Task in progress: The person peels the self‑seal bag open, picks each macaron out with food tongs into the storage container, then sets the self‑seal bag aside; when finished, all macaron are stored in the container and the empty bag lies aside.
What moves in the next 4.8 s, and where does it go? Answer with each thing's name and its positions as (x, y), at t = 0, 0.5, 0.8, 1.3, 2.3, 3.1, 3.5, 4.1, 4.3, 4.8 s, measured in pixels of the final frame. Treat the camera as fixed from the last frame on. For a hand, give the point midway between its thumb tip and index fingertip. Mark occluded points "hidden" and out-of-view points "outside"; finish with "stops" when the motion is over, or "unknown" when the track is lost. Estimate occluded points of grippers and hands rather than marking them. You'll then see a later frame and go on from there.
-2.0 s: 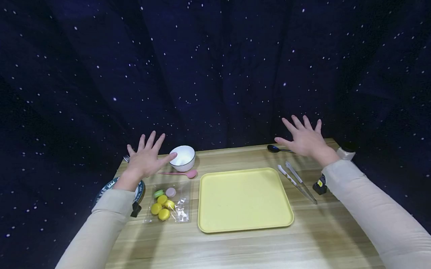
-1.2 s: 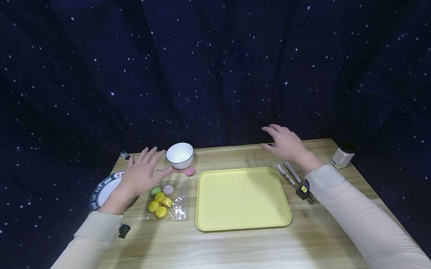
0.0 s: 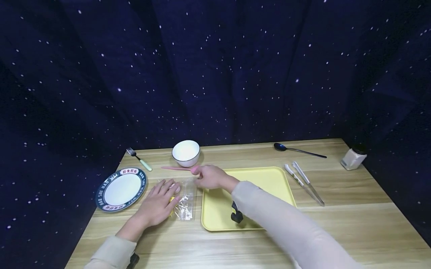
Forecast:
right hand: (191, 176) (189, 179) (190, 177) (190, 177) (189, 187) (196, 191) (188, 193) (198, 190) (199, 188) (188, 189)

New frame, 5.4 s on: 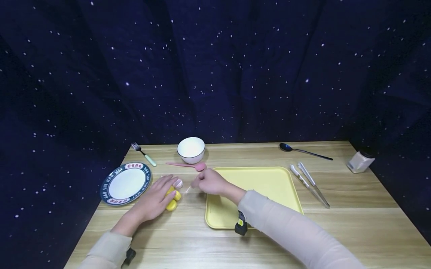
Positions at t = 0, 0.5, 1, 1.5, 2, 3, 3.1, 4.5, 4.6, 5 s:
left hand: (173, 184) (164, 190) (166, 193) (161, 187) (161, 189) (163, 187) (165, 188) stops
right hand: (188, 183) (186, 182) (184, 182) (185, 180) (185, 180) (185, 180) (185, 180) (297, 172) (301, 176) (302, 184)

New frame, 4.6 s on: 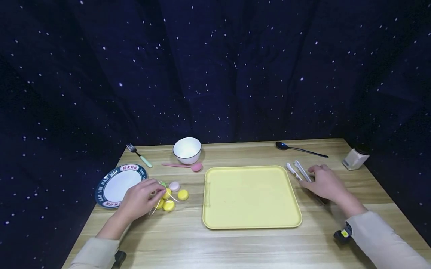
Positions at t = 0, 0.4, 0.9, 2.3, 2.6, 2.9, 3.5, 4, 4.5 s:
white-tipped food tongs: (304, 179) (304, 179) (279, 170) (202, 189) (212, 187) (231, 181) (278, 176) (281, 176) (265, 168)
yellow macaron: (182, 194) (182, 194) (182, 194) (183, 193) (192, 189) (211, 182) (258, 175) stops
right hand: (297, 175) (299, 182) (275, 172) (202, 188) (212, 186) (231, 181) (275, 177) (279, 175) (263, 168)

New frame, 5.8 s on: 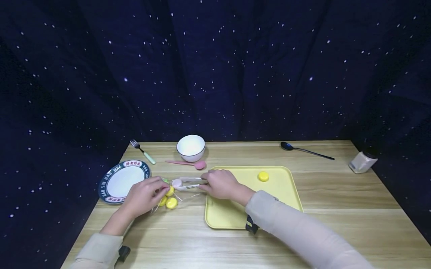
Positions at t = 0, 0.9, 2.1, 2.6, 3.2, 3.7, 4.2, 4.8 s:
white-tipped food tongs: (196, 184) (212, 182) (207, 187) (218, 182) (266, 175) (270, 175) (271, 171) (233, 175)
pink macaron: (177, 183) (180, 191) (187, 189) (198, 184) (245, 174) (250, 175) stops
right hand: (198, 184) (212, 183) (208, 188) (218, 181) (264, 174) (268, 173) (268, 170) (233, 175)

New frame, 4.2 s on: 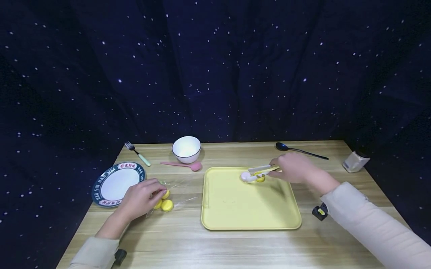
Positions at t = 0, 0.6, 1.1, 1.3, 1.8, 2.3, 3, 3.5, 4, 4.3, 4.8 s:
white-tipped food tongs: (267, 171) (230, 176) (203, 191) (196, 194) (188, 198) (189, 198) (202, 191) (233, 176) (249, 172) (249, 171) (237, 171)
yellow macaron: (167, 205) (167, 205) (167, 205) (167, 205) (165, 205) (166, 204) (182, 196) (213, 178) (230, 175) stops
right hand: (263, 171) (229, 176) (203, 192) (198, 195) (193, 199) (193, 199) (202, 190) (232, 174) (246, 170) (247, 172) (236, 171)

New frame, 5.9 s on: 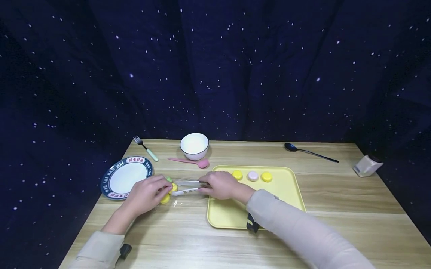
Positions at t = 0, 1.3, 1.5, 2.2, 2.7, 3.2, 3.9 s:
white-tipped food tongs: (195, 186) (201, 187) (201, 187) (242, 179) (284, 188) (292, 188) (260, 179)
yellow macaron: (174, 188) (180, 189) (180, 189) (221, 179) (262, 187) (266, 188) (266, 189)
right hand: (199, 188) (203, 188) (202, 188) (243, 179) (283, 187) (289, 187) (260, 179)

